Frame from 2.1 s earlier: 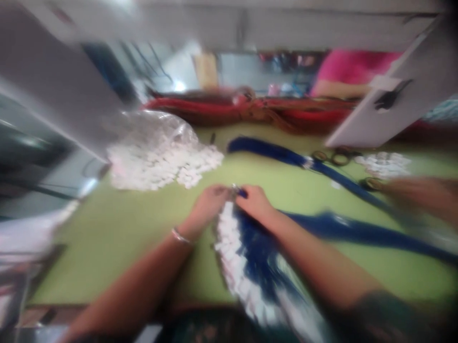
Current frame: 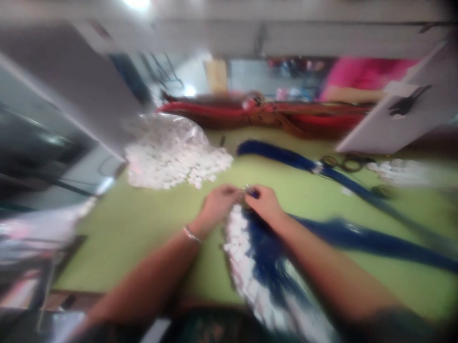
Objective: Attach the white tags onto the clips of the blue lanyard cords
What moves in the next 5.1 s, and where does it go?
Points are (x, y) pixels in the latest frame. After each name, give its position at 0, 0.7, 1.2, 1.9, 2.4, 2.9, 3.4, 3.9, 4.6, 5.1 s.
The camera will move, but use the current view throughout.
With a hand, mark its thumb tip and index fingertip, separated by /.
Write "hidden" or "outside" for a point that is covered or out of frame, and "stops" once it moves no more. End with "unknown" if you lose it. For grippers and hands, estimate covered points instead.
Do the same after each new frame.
small white tag: hidden hidden (216, 176) (238, 193) (238, 191) (239, 193) (239, 194) (240, 196) hidden hidden
small white tag: hidden hidden hidden hidden hidden hidden hidden hidden (212, 186) (238, 195)
left hand: (241, 193)/(240, 194) (228, 188)/(230, 189) (212, 182)/(218, 179) (241, 195)/(240, 195) (235, 188)/(238, 192) (238, 189)/(237, 195) (240, 189)/(240, 196) (241, 204)/(240, 208) (216, 188)/(215, 186) (238, 191)/(235, 193)

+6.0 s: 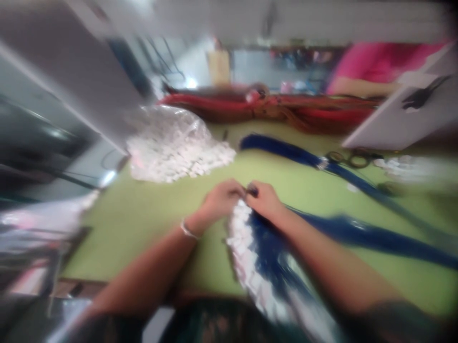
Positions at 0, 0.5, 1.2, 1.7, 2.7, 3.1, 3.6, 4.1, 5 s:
left hand: (238, 196)/(243, 196) (241, 195)/(242, 194) (207, 173)/(210, 171) (237, 183)/(237, 182) (243, 186)/(240, 189) (245, 188)/(242, 191) (247, 190)/(245, 192) (204, 173)/(205, 172) unknown
right hand: (247, 195)/(249, 197) (249, 191)/(251, 197) (248, 188)/(251, 194) (249, 190)/(249, 192) (250, 193)/(250, 197) (249, 193)/(248, 196) (249, 192)/(250, 197) (250, 186)/(250, 186) (250, 191)/(253, 192)

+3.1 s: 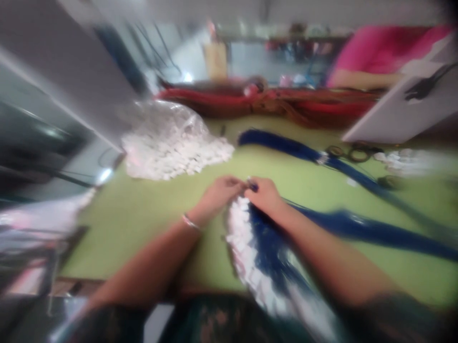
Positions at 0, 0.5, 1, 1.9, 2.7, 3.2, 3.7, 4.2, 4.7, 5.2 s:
small white tag: hidden hidden hidden hidden (241, 183) (242, 182) (247, 195) hidden hidden hidden
small white tag: hidden hidden hidden hidden hidden hidden hidden (201, 171) (237, 179) (240, 184)
left hand: (244, 185)/(241, 187) (246, 186)/(244, 188) (202, 170)/(203, 169) unknown
right hand: (248, 190)/(247, 193) (249, 189)/(249, 193) (249, 182)/(249, 182) (250, 187)/(252, 188) (250, 186)/(253, 188) (249, 185)/(252, 189) (251, 181)/(253, 184) (251, 184)/(252, 187) (249, 187)/(250, 188) (249, 190)/(250, 192)

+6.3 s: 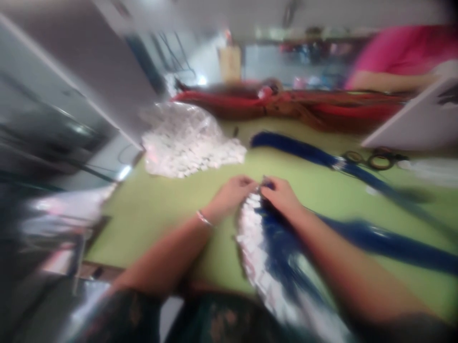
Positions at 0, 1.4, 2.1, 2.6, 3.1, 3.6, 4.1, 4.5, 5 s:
small white tag: hidden (249, 177) (254, 185) (255, 186) (256, 196) hidden hidden hidden hidden
right hand: (262, 189)/(263, 192) (263, 187)/(265, 188) (261, 187)/(263, 189) (263, 189)/(265, 190) (264, 184)/(267, 190) (263, 184)/(264, 186) (264, 186)/(264, 188) (267, 185)/(265, 186) (272, 180)/(273, 182)

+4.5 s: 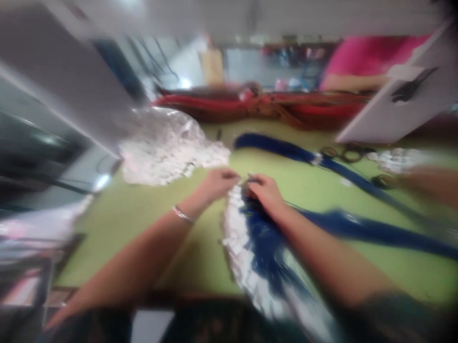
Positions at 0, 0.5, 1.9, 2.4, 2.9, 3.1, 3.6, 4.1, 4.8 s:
small white tag: (238, 178) (246, 176) (241, 190) hidden hidden hidden hidden hidden hidden
small white tag: hidden hidden hidden hidden hidden (228, 168) (243, 175) (245, 176) (245, 180)
left hand: (240, 181)/(240, 182) (246, 174)/(244, 177) (240, 184)/(240, 186) (220, 167)/(220, 169) unknown
right hand: (249, 186)/(247, 187) (253, 181)/(254, 182) (256, 173)/(253, 175) (250, 180)/(252, 183) (249, 175)/(249, 184) (249, 177)/(250, 182) (251, 179)/(252, 180) (252, 178)/(253, 180) (249, 182)/(252, 187)

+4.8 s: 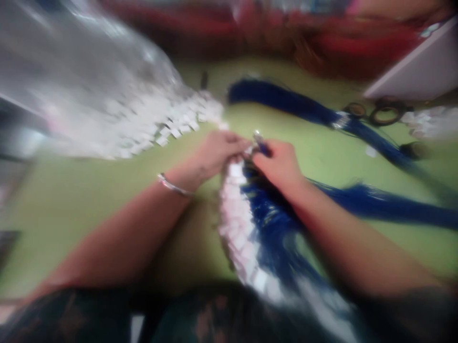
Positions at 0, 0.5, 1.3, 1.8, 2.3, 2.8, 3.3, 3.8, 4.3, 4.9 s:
small white tag: hidden (227, 130) (252, 144) (243, 140) (252, 142) (248, 145) hidden hidden hidden hidden
left hand: (252, 144)/(248, 153) (226, 133)/(232, 135) (254, 146)/(253, 146) (248, 132)/(249, 136) (256, 138)/(246, 148) (255, 141)/(250, 150) (217, 124)/(226, 121) (220, 131)/(222, 134) (249, 134)/(248, 136) (251, 145)/(249, 141)
right hand: (254, 153)/(258, 160) (258, 142)/(254, 145) (257, 147)/(262, 154) (259, 144)/(260, 149) (254, 151)/(258, 157) (255, 152)/(256, 159) (256, 141)/(255, 145) (253, 151)/(255, 155) (259, 147)/(259, 150) (258, 152)/(260, 154)

